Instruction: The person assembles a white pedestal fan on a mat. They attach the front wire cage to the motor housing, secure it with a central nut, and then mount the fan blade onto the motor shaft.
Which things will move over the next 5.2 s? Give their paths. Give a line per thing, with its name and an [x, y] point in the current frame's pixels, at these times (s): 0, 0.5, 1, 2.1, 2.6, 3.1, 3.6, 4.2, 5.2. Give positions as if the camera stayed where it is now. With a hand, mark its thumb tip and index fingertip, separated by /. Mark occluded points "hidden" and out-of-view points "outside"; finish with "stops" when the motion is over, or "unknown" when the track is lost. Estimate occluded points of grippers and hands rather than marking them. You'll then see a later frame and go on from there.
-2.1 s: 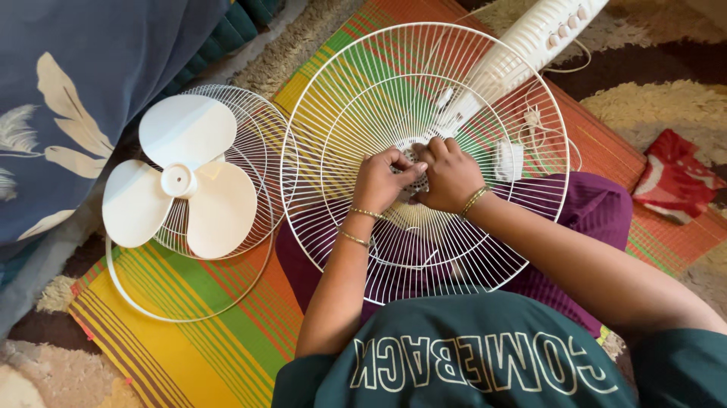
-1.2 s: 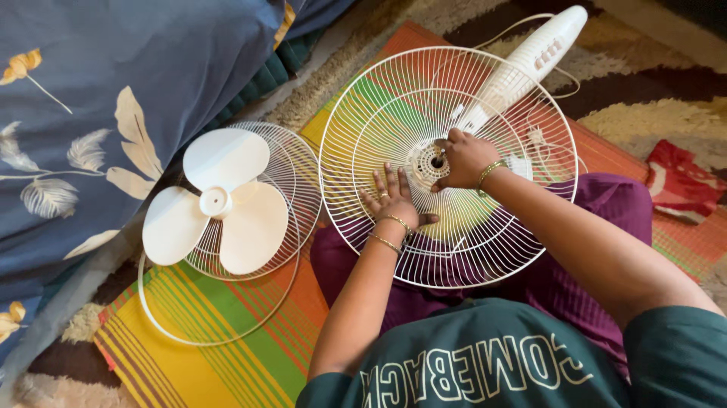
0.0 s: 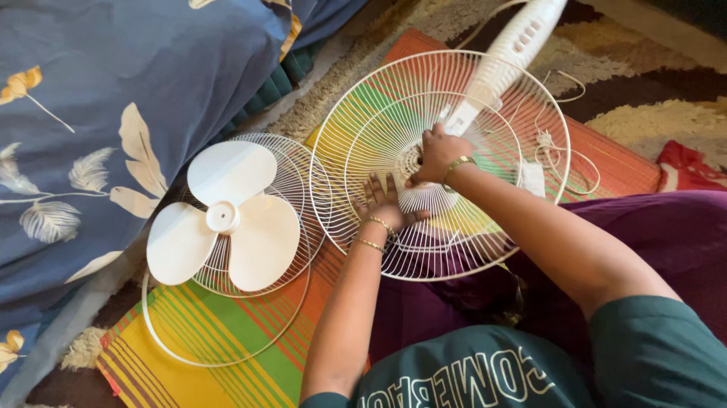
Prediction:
small white cleaning cloth: [530, 179] [530, 179] [530, 179] [530, 179] [530, 179] [530, 179] [530, 179] hidden [419, 114]
left hand: [433, 214]/[387, 171] [431, 216]/[385, 176] [432, 222]/[389, 167] [445, 228]/[393, 163] [447, 228]/[392, 162] [447, 225]/[393, 159] [452, 226]/[397, 163] [449, 219]/[393, 161] [447, 194]/[403, 163]
right hand: [409, 189]/[432, 139] [403, 188]/[432, 145] [420, 191]/[429, 144] [438, 196]/[414, 150] [430, 198]/[426, 148] [424, 183]/[430, 143] [566, 127]/[561, 128] [538, 104]/[524, 107] [414, 151]/[401, 134]

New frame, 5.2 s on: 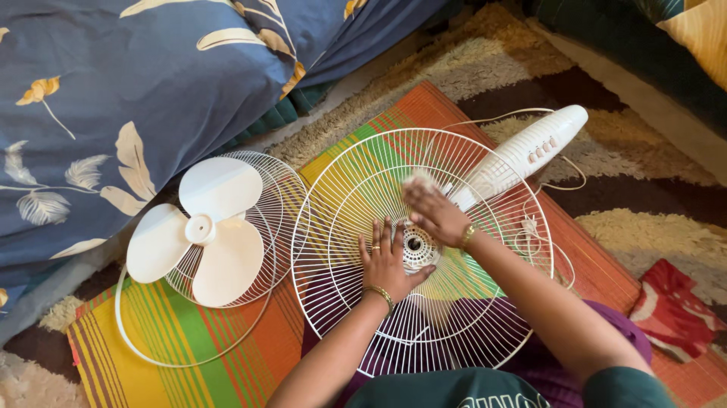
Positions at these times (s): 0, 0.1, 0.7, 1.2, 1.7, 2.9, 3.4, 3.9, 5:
white pedestal fan with attached wire cage: [416, 244] [415, 244] [415, 244] [415, 246] [413, 245] [418, 234] [416, 232] [419, 237] [417, 227]
small white cleaning cloth: [420, 184] [407, 201] [440, 165] [415, 206] [429, 191] [460, 209] [464, 209] [437, 222] [468, 194]
left hand: [434, 267]/[398, 223] [435, 267]/[398, 224] [430, 268]/[397, 223] [430, 270]/[397, 224] [428, 269]/[396, 223] [427, 260]/[400, 223] [426, 258]/[401, 221] [429, 260]/[405, 223] [424, 249]/[404, 215]
right hand: [411, 216]/[403, 193] [411, 231]/[394, 216] [418, 202]/[431, 168] [425, 222]/[406, 215] [422, 212]/[426, 182] [438, 211]/[448, 184] [437, 211]/[451, 184] [443, 223]/[436, 208] [463, 191]/[459, 177]

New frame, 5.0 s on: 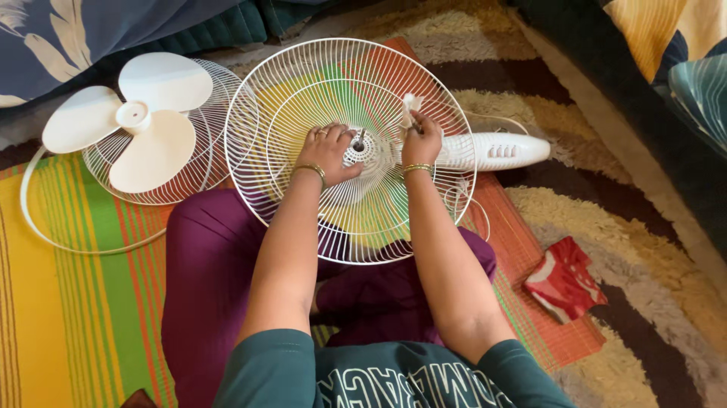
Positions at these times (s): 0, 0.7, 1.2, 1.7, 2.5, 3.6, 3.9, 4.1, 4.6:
white pedestal fan with attached wire cage: [360, 146] [361, 154] [358, 159] [357, 163] [357, 165] [354, 166] [356, 163] [355, 164] [351, 161]
small white cleaning cloth: [410, 109] [386, 115] [379, 53] [368, 115] [364, 112] [365, 133] [378, 99] [360, 130] [372, 104]
left hand: [361, 167]/[351, 133] [361, 152]/[354, 135] [353, 165]/[353, 142] [352, 169]/[353, 146] [354, 169]/[354, 144] [358, 164]/[342, 138] [363, 170]/[357, 143] stops
right hand: [414, 129]/[413, 113] [401, 132]/[392, 120] [372, 75]/[372, 49] [367, 137]/[357, 118] [375, 117]/[365, 110] [366, 143]/[367, 144] [379, 104]/[378, 106] [367, 134]/[363, 135] [374, 106]/[373, 108]

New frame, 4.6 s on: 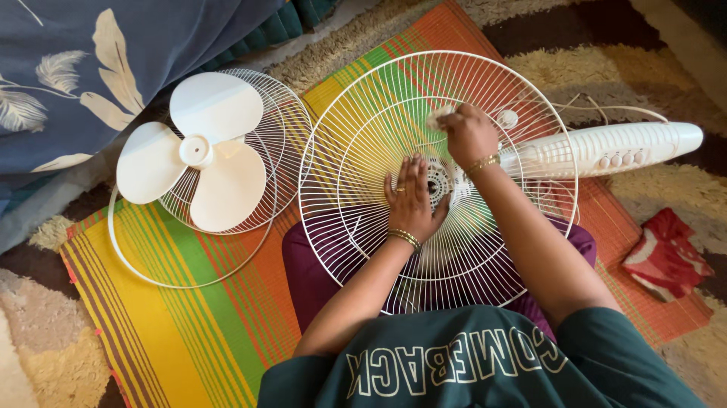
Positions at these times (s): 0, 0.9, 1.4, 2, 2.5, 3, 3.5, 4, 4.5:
small white cleaning cloth: [441, 118] [413, 150] [395, 164] [441, 139] [415, 148] [377, 123] [400, 164] [409, 183] [417, 203]
left hand: [448, 195]/[424, 158] [402, 180]/[388, 147] [394, 172]/[396, 156] [432, 141]/[442, 135] [411, 164]/[411, 140] [368, 136]/[366, 131] [401, 174]/[401, 168] [358, 155]/[354, 154] [405, 195]/[400, 190]
right hand: [444, 120]/[442, 121] [421, 156]/[423, 150] [432, 173]/[425, 164] [435, 179]/[428, 188] [432, 183]/[426, 190] [427, 182]/[425, 191] [429, 181]/[427, 187] stops

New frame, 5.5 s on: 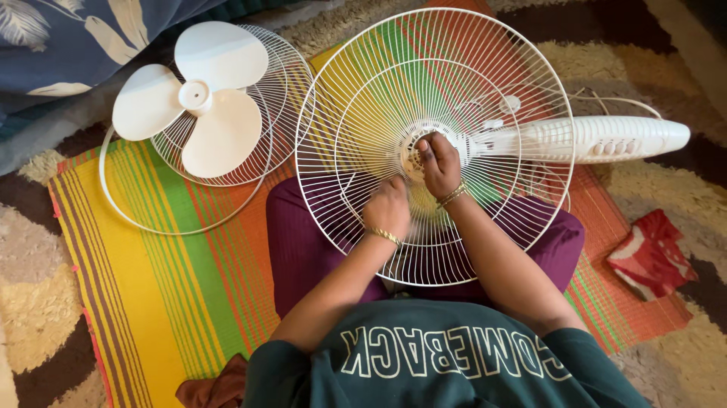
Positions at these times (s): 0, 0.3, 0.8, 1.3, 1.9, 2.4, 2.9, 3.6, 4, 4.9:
white pedestal fan with attached wire cage: [429, 148] [431, 151] [427, 154] [432, 156] [420, 160] [426, 165] [426, 157] [429, 163] [434, 165] [435, 165]
small white cleaning cloth: hidden hidden hidden hidden [396, 192] [395, 197] [396, 200] [398, 203] [406, 173] [403, 186]
left hand: [396, 191]/[390, 186] [369, 164]/[362, 161] [385, 171]/[380, 167] [402, 196]/[397, 179] [395, 194]/[392, 185] [395, 193]/[391, 188] [403, 146]/[400, 135] [391, 201]/[389, 189] [399, 161]/[400, 155] [392, 178]/[393, 169]
right hand: [422, 142]/[421, 149] [422, 140]/[423, 146] [422, 130]/[425, 142] [426, 130]/[432, 131] [402, 140]/[410, 127] [410, 150]/[415, 141] [416, 154]/[418, 144] [423, 157]/[425, 149] [427, 161]/[429, 155] [427, 159]/[432, 154]

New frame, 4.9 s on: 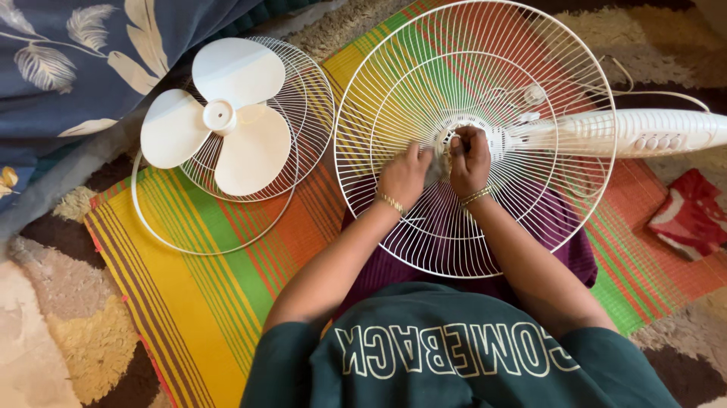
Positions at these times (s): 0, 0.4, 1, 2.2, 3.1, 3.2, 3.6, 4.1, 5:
small white cleaning cloth: [432, 168] hidden hidden [462, 160] [446, 174] [454, 161] [467, 167] [458, 171] [495, 149]
left hand: [420, 162]/[420, 152] [404, 193]/[398, 190] [431, 180]/[426, 177] [455, 162]/[452, 154] [438, 148]/[435, 164] [433, 145]/[433, 162] [456, 179]/[445, 163] [441, 169]/[444, 171] [448, 181]/[438, 147]
right hand: [455, 137]/[459, 132] [460, 140]/[463, 133] [466, 137]/[465, 133] [462, 167]/[468, 124] [458, 177]/[466, 174] [466, 170]/[466, 174] [484, 161]/[489, 148] [466, 169]/[470, 152] [479, 170]/[512, 136]

